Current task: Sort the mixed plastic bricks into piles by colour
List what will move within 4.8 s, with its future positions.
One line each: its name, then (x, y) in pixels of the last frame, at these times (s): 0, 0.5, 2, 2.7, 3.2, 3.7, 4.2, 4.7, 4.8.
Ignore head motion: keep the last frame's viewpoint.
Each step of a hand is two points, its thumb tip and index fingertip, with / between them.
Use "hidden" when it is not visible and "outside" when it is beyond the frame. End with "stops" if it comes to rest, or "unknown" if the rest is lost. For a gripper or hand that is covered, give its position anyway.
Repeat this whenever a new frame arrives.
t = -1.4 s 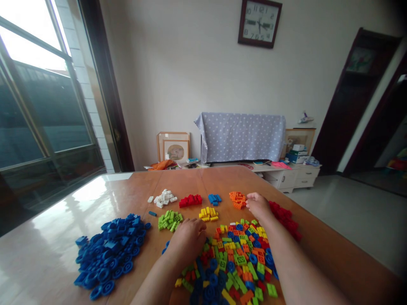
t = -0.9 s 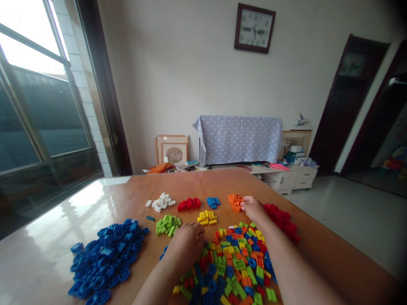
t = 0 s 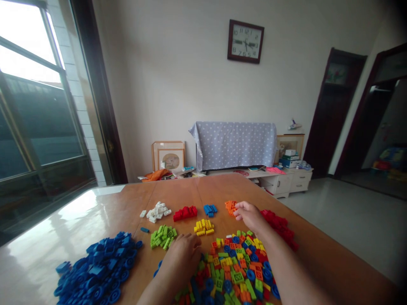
small orange brick: (214, 245) (214, 245) (214, 245) (214, 245) (214, 245) (214, 245) (214, 245) (221, 234) (218, 238)
right hand: (238, 210)/(235, 209) (230, 226)/(228, 227) (229, 240)/(227, 237) (244, 214)/(245, 215) unknown

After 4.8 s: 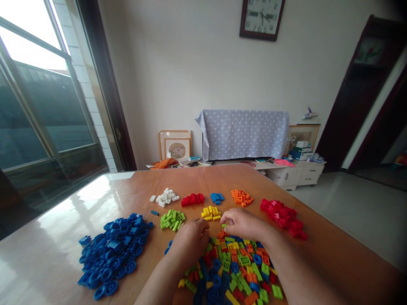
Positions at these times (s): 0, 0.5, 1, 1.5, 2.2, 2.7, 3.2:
small orange brick: (225, 223) (234, 214) (242, 207) (249, 201) (249, 199) hidden hidden
left hand: (205, 232)/(208, 234) (206, 232)/(208, 232) (205, 232)/(208, 234) (205, 232)/(208, 234) (205, 230)/(208, 232) (214, 222)/(214, 212) unknown
right hand: (229, 229)/(223, 226) (236, 216)/(235, 213) unknown

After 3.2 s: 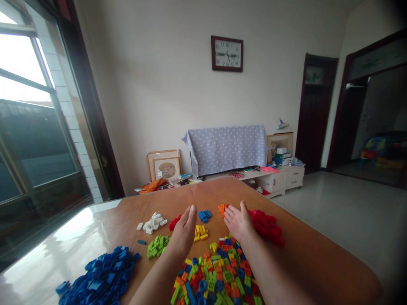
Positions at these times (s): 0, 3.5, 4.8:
right hand: (245, 202)/(228, 205) (235, 211)/(236, 205) (221, 237)/(217, 238)

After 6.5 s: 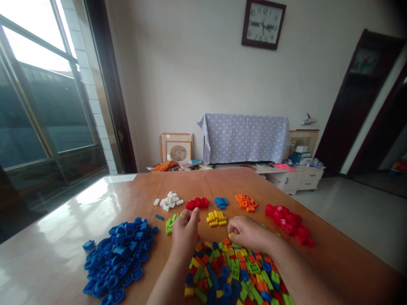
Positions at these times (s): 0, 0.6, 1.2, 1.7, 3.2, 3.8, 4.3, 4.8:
small yellow brick: (231, 236) (229, 220) stops
small lime green brick: (231, 233) (231, 233) (231, 233) (231, 233) (230, 233) (228, 232) (204, 228) (194, 225)
left hand: (200, 209)/(196, 223) (191, 207)/(192, 217) (190, 207)/(191, 218) (191, 208)/(191, 219) (196, 208)/(196, 220) (166, 205)/(170, 212) (156, 210)/(163, 210) (157, 210)/(164, 210)
right hand: (236, 237)/(233, 237) (233, 221)/(232, 221) (232, 222)/(231, 222) (230, 219)/(230, 218) (240, 246)/(236, 245) (233, 234)/(233, 235) (207, 227)/(205, 225) (198, 220)/(194, 220)

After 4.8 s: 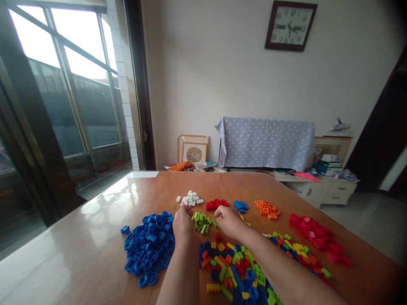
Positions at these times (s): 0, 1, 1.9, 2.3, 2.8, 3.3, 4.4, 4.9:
heap of mixed coloured bricks: (243, 272) (257, 280) stops
narrow yellow brick: hidden hidden hidden hidden hidden hidden (246, 233) (255, 217)
left hand: (184, 204)/(189, 205) (187, 202)/(193, 205) (193, 201)/(197, 205) (224, 209)/(221, 215) (230, 242)/(234, 240) (228, 246)/(234, 243) (248, 237)/(242, 225) (234, 218)/(229, 220)
right hand: (220, 219)/(216, 218) (204, 268)/(201, 260) (237, 229)/(227, 225) (266, 219)/(263, 222) (271, 222)/(272, 228) (269, 224)/(268, 228) (249, 238)/(242, 235) (259, 219)/(258, 220)

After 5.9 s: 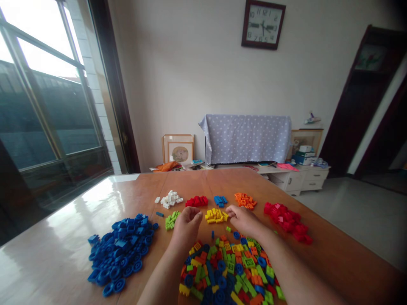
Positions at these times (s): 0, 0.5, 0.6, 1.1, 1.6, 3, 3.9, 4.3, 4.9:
thin blue brick: (212, 235) (212, 235) (212, 235) (212, 235) (212, 235) (215, 239) (237, 235) hidden hidden
left hand: (204, 213)/(201, 216) (203, 216)/(202, 217) (203, 221)/(204, 220) (209, 237)/(215, 234) (207, 237)/(210, 236) (222, 241)/(225, 233) (214, 234)/(213, 230) (207, 231)/(210, 225) (201, 231)/(204, 227)
right hand: (234, 219)/(227, 214) (233, 217)/(226, 208) (234, 216)/(228, 212) (237, 214)/(233, 214) (240, 218)/(238, 219) (236, 237)/(234, 236) (243, 251)/(241, 243) (241, 243)/(240, 241) (233, 228)/(233, 227)

